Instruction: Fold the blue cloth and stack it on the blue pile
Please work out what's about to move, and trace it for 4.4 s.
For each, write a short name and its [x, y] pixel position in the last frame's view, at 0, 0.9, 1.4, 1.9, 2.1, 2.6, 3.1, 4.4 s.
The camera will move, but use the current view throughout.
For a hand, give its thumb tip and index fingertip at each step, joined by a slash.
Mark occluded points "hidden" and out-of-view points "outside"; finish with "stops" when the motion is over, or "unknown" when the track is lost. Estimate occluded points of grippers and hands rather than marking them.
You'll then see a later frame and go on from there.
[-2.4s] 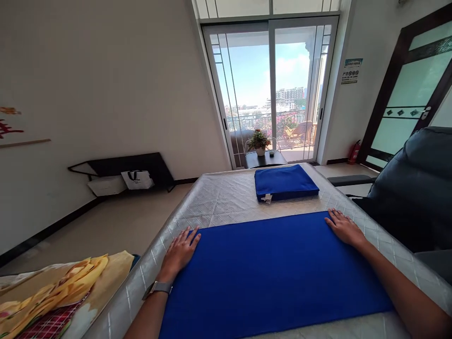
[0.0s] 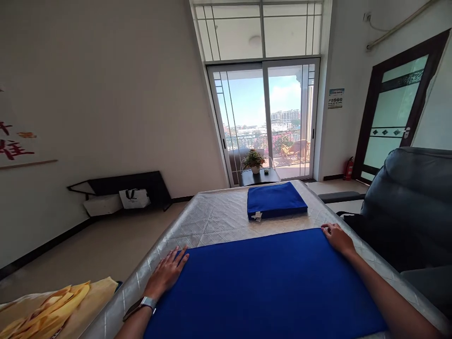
blue cloth: [261, 282] [250, 289] [251, 289] [255, 292] [238, 298] [221, 312] [225, 310] [221, 295]
left hand: [184, 263]/[188, 249] [396, 317]/[380, 305] unknown

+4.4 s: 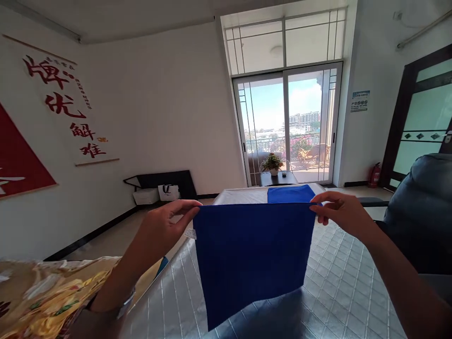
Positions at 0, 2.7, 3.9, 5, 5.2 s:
blue cloth: [253, 256] [267, 287] [268, 253] [269, 261] [269, 261]
left hand: [202, 208]/[199, 207] [197, 249]/[200, 240] [217, 286]/[231, 288] [290, 278]/[287, 258] [258, 280]/[253, 261]
right hand: [311, 208]/[311, 205] [352, 260]/[340, 243] [320, 283]/[308, 282] [294, 270]/[298, 253] [295, 269]/[300, 253]

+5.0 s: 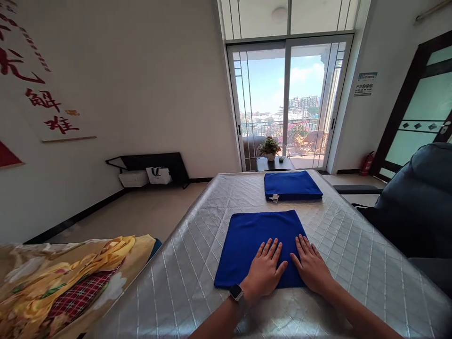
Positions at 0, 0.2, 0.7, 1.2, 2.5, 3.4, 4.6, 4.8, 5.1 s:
left hand: [288, 264]/[285, 244] [255, 266]/[249, 247] [237, 274]/[230, 253] [293, 242]/[287, 228] [252, 237]/[247, 224] [247, 221]/[240, 213] [244, 221]/[236, 214] [244, 221]/[236, 213] unknown
right hand: [291, 255]/[295, 239] [292, 255]/[297, 239] [289, 238]/[292, 225] [289, 236]/[292, 223] [286, 220]/[289, 211] stops

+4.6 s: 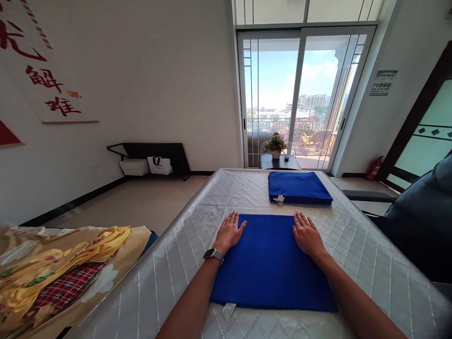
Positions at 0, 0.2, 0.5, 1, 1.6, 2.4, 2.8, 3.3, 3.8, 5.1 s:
right hand: [295, 227]/[293, 214] [292, 228]/[293, 217] [291, 227]/[295, 217] [291, 226]/[296, 216] [296, 231]/[293, 217] [293, 226]/[296, 216] [295, 223]/[296, 215] [301, 215]/[300, 215] [303, 217]/[297, 213] [293, 228]/[290, 215]

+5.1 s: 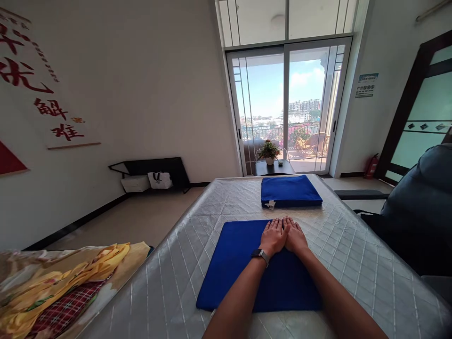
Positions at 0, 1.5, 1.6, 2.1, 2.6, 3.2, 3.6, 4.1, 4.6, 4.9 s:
left hand: [287, 228]/[284, 219] [246, 228]/[239, 221] [240, 229]/[234, 221] [241, 230]/[234, 221] [243, 229]/[234, 221] [242, 229]/[233, 220] [281, 238]/[275, 225] [279, 259]/[275, 237] [236, 252]/[227, 239] [237, 252]/[228, 238]
right hand: [284, 232]/[282, 220] [281, 228]/[284, 218] [281, 228]/[285, 219] [282, 229]/[285, 219] [283, 235]/[287, 224] [281, 239]/[287, 227] stops

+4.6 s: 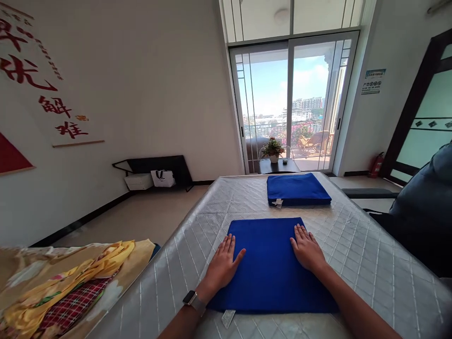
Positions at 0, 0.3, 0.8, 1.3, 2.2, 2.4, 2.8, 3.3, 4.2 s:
left hand: [245, 250]/[235, 236] [246, 250]/[236, 235] [245, 250]/[237, 234] [249, 249]/[238, 233] [244, 280]/[235, 256] [234, 276]/[222, 258] [234, 279]/[225, 257] [302, 304]/[298, 267] [234, 294]/[227, 266]
right hand: [292, 238]/[295, 226] [293, 239]/[296, 227] [296, 260]/[298, 242] [296, 258]/[298, 242] [298, 262]/[299, 244] [299, 260]/[300, 243] [305, 277]/[302, 257] [304, 290]/[304, 266] unknown

